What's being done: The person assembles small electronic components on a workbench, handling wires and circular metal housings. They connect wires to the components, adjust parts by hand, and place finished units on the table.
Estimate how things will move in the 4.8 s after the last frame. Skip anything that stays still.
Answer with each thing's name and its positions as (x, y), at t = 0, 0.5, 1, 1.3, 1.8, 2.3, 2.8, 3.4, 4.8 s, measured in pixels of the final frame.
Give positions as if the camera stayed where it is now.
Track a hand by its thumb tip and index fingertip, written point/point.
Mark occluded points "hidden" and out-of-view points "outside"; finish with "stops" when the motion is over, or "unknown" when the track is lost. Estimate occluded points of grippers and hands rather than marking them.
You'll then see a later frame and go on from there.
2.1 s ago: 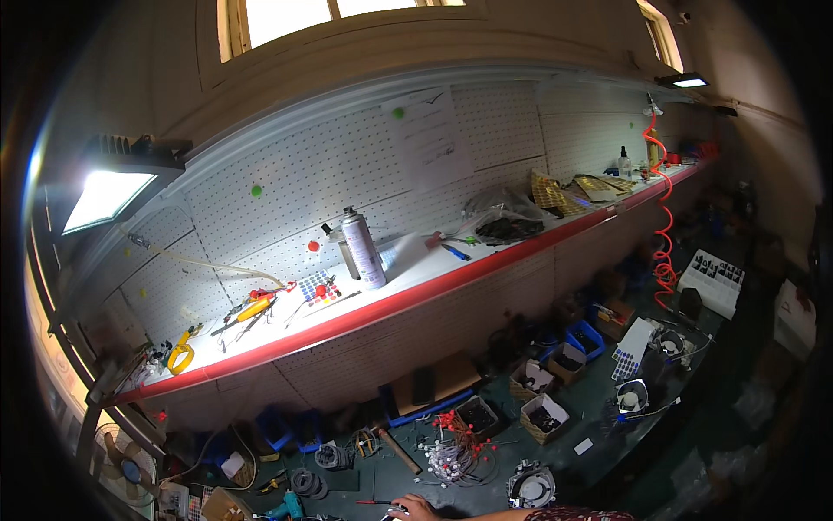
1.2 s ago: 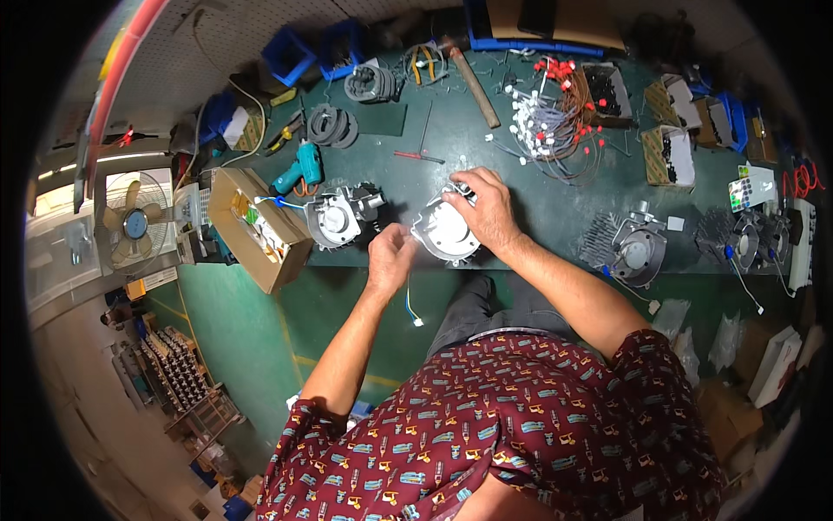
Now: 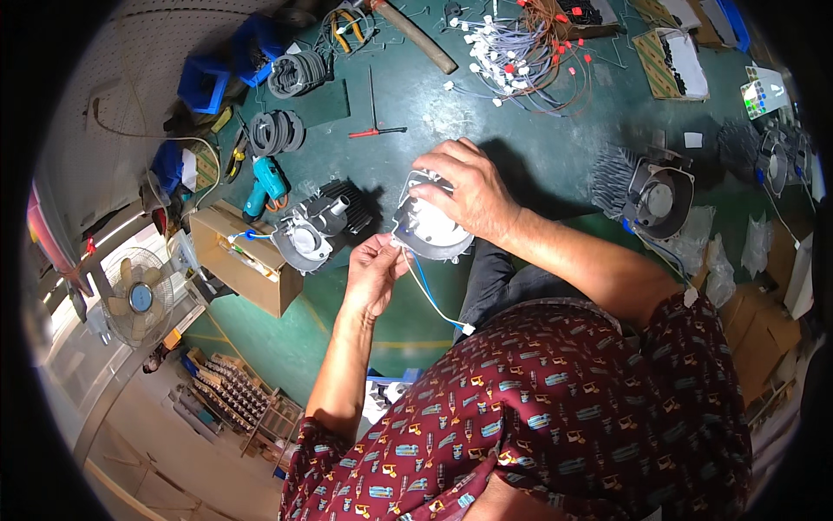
finned round metal housing with wire lead: (316, 231) (316, 231) (316, 231) (316, 231) (316, 231) (316, 231) (316, 231) (317, 227) (325, 212)
left hand: (395, 239)/(402, 241) (407, 244)/(411, 251) (413, 245)/(411, 255) (416, 247)/(422, 256) (419, 234)/(418, 238) (413, 233)/(423, 245) (399, 246)/(393, 238) (284, 234)/(282, 216) (302, 239)/(301, 230)
right hand: (420, 191)/(422, 166) (422, 189)/(424, 165) (426, 192)/(425, 167) (423, 194)/(423, 169) (429, 183)/(427, 158) (423, 185)/(422, 160) (425, 181)/(417, 150) (347, 208)/(325, 182) (290, 293)/(301, 299)

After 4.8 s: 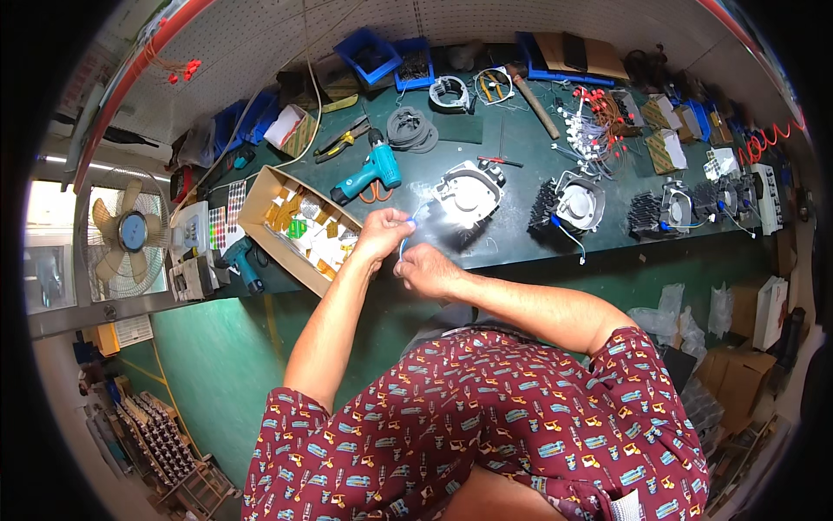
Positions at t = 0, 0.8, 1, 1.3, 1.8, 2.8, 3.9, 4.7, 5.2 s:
finned round metal housing with wire lead: (469, 195) (465, 198) (464, 199) (460, 200) (456, 205) (447, 215) stops
left hand: (410, 227)/(407, 221) (403, 214)/(407, 207) (408, 218)/(402, 215) (419, 201)/(416, 206) (418, 208)/(418, 209) (410, 217)/(412, 215) (411, 222)/(410, 221) (409, 217)/(411, 222) (404, 221)/(406, 223)
right hand: (395, 268)/(403, 280) (395, 260)/(396, 262) (396, 261)/(399, 265) (401, 274)/(410, 277) (463, 178)/(477, 156) (452, 181)/(461, 170) stops

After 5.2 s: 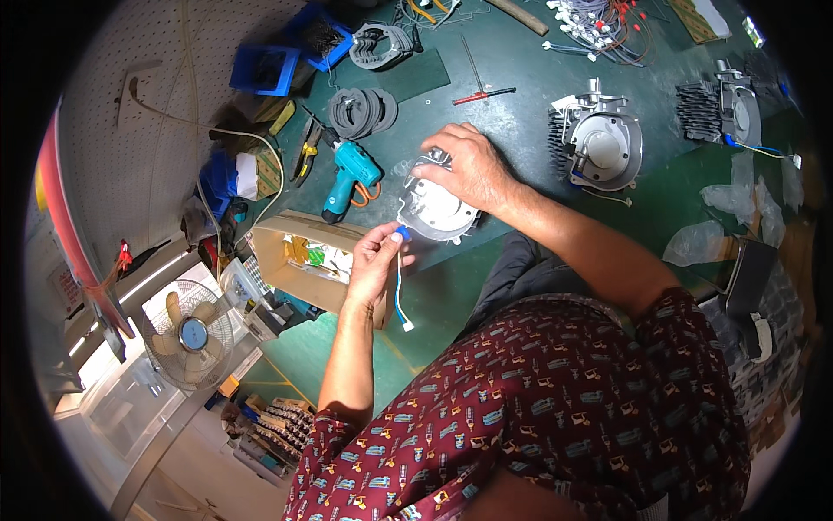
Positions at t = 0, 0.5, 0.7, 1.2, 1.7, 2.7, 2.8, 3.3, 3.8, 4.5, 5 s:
finned round metal housing with wire lead: (439, 203) (447, 190) (448, 186) (454, 185) (443, 198) (436, 205) (435, 206) (435, 206) (439, 205) stops
left hand: (396, 233)/(403, 226) (404, 231)/(405, 223) (403, 220)/(406, 215) (410, 208)/(409, 199) (410, 225)/(402, 212) (407, 235)/(396, 218) (407, 235)/(401, 221) (405, 229)/(405, 222) (403, 230)/(407, 224) (410, 230)/(416, 237) (419, 239)/(411, 241)
right hand: (421, 172)/(426, 149) (397, 282)/(401, 289) (402, 274)/(403, 278) (412, 281)/(422, 281) (430, 160)/(438, 132) (421, 169)/(426, 148) (422, 172)/(426, 150) (425, 170)/(429, 150) (426, 166)/(434, 148) (427, 169)/(435, 151) (433, 171)/(439, 152)

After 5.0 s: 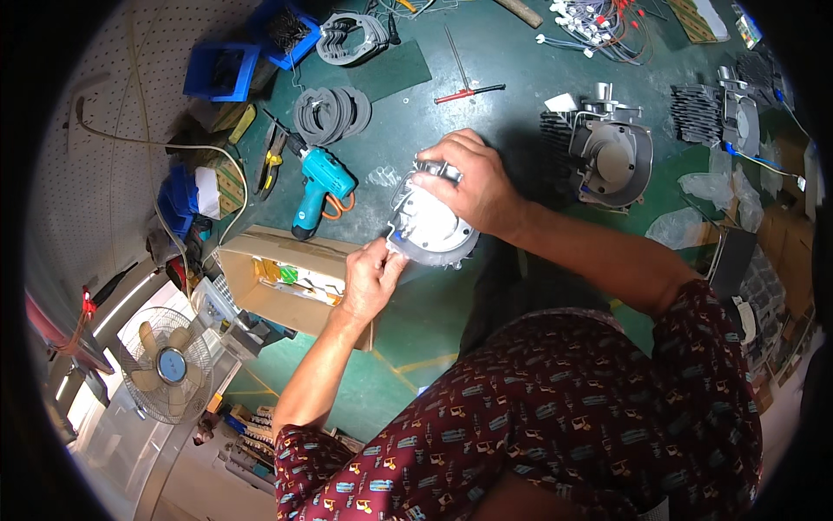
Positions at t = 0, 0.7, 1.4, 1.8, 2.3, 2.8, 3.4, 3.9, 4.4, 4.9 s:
left hand: (404, 255)/(395, 258) (408, 254)/(412, 264) (393, 246)/(404, 255) (396, 245)/(404, 254) (398, 247)/(398, 253) (408, 250)/(403, 252) (397, 245)/(407, 257) (400, 254)/(405, 267) (408, 250)/(412, 252) (401, 242)/(396, 255)

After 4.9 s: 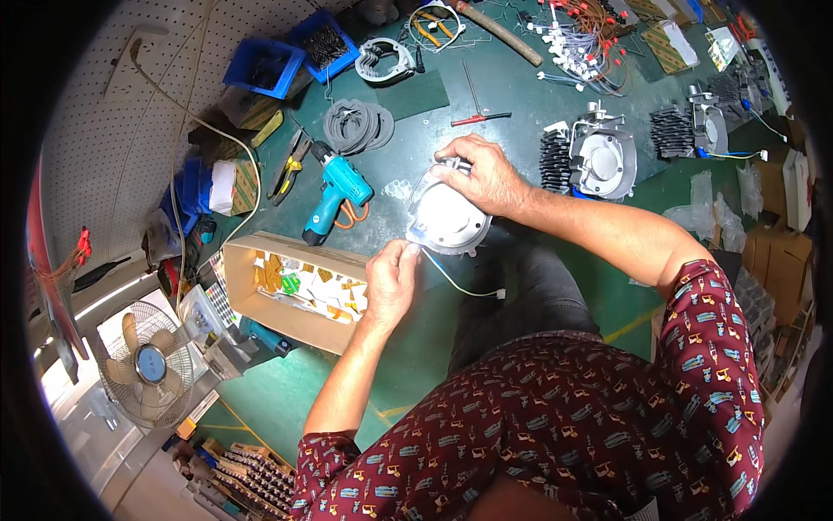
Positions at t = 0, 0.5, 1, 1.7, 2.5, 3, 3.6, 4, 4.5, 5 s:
finned round metal housing with wire lead: (449, 212) (466, 211) (451, 209) (455, 210) (451, 217) stops
thin ring gasket: (435, 26) (435, 26) (435, 26) (435, 26) (433, 32) (461, 99) (441, 239) (449, 235) (452, 218) (448, 212)
left hand: (416, 242)/(409, 257) (422, 252)/(434, 265) (414, 240)/(418, 251) (436, 235)/(433, 233) (424, 310)/(422, 302) (413, 207)/(428, 196) (427, 253)/(416, 240) (395, 250)/(393, 246) (429, 243)/(422, 232) (403, 216)/(402, 215)
right hand: (438, 173)/(442, 155) (426, 184)/(425, 167) (459, 209)/(467, 161) (478, 189)/(473, 158) (448, 44)/(449, 41) (496, 77)/(491, 72) (510, 234)/(499, 227) (505, 217)/(496, 194) (496, 218)/(491, 206) (485, 204)/(483, 204)

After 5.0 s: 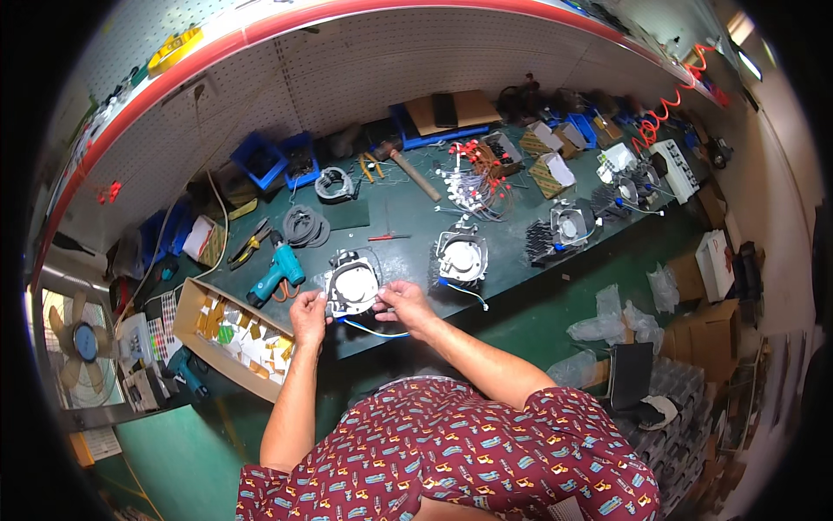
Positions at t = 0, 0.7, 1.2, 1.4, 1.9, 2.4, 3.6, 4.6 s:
left hand: (323, 292)/(322, 294) (330, 297)/(327, 300) (344, 321)/(343, 323) (344, 325)/(342, 329) (340, 307)/(339, 310) (339, 307)/(337, 309) (328, 307)/(329, 312) (647, 290)/(644, 284)
right hand: (380, 289)/(379, 292) (380, 291)/(378, 293) (387, 304)/(387, 305) (386, 307)/(386, 307) (385, 305)/(389, 293) (383, 303)/(388, 295) (376, 302)/(384, 291) (591, 394)/(590, 397)

